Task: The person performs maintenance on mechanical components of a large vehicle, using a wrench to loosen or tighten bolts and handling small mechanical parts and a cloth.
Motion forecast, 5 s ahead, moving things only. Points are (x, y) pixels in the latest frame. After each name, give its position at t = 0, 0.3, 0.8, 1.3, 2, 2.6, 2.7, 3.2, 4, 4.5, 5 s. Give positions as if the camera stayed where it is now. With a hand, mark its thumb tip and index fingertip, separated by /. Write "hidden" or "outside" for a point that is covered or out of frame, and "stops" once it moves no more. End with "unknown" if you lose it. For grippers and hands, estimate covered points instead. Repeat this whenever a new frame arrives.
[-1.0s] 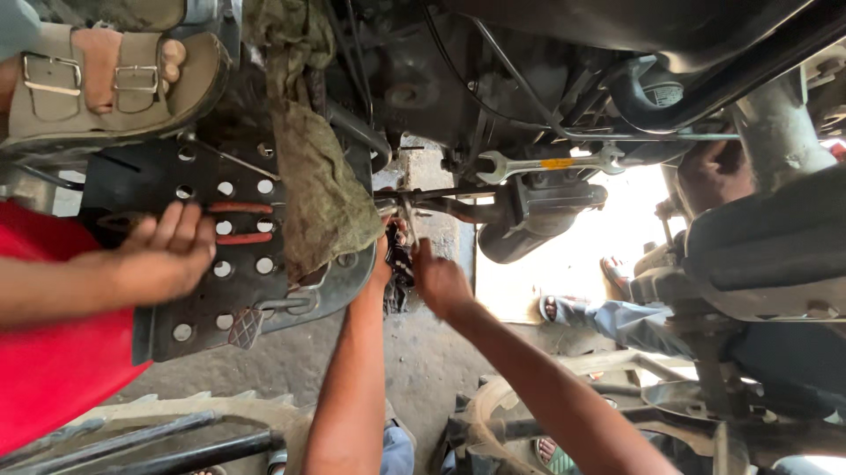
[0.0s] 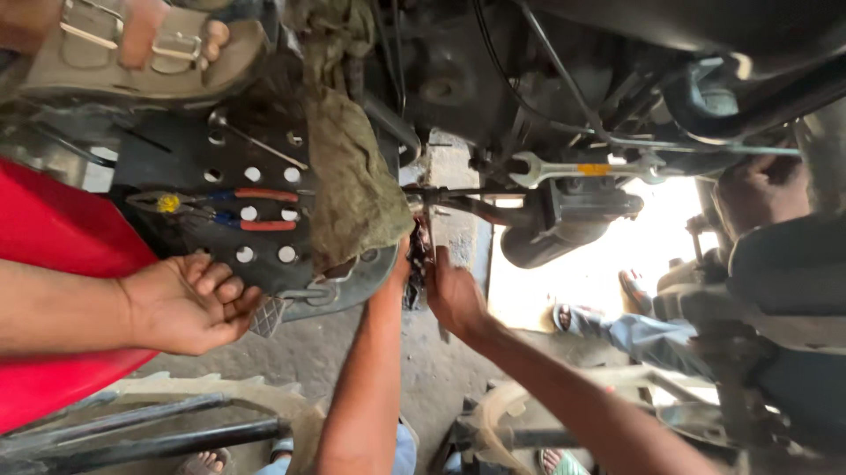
long steel wrench: (435, 268) (465, 259) (461, 259) (444, 267) (452, 264) (442, 266) (439, 266) (457, 249) (457, 254) (443, 259) (462, 251)
right hand: (433, 271)/(441, 262) (455, 253)/(457, 252) (451, 261)/(456, 261) (434, 268)/(443, 248) (446, 254)/(454, 273) (435, 264)/(444, 245) (432, 268)/(440, 252) (457, 255)/(458, 253) (447, 252)/(448, 244) (435, 258)/(440, 244) (447, 250)/(451, 245)

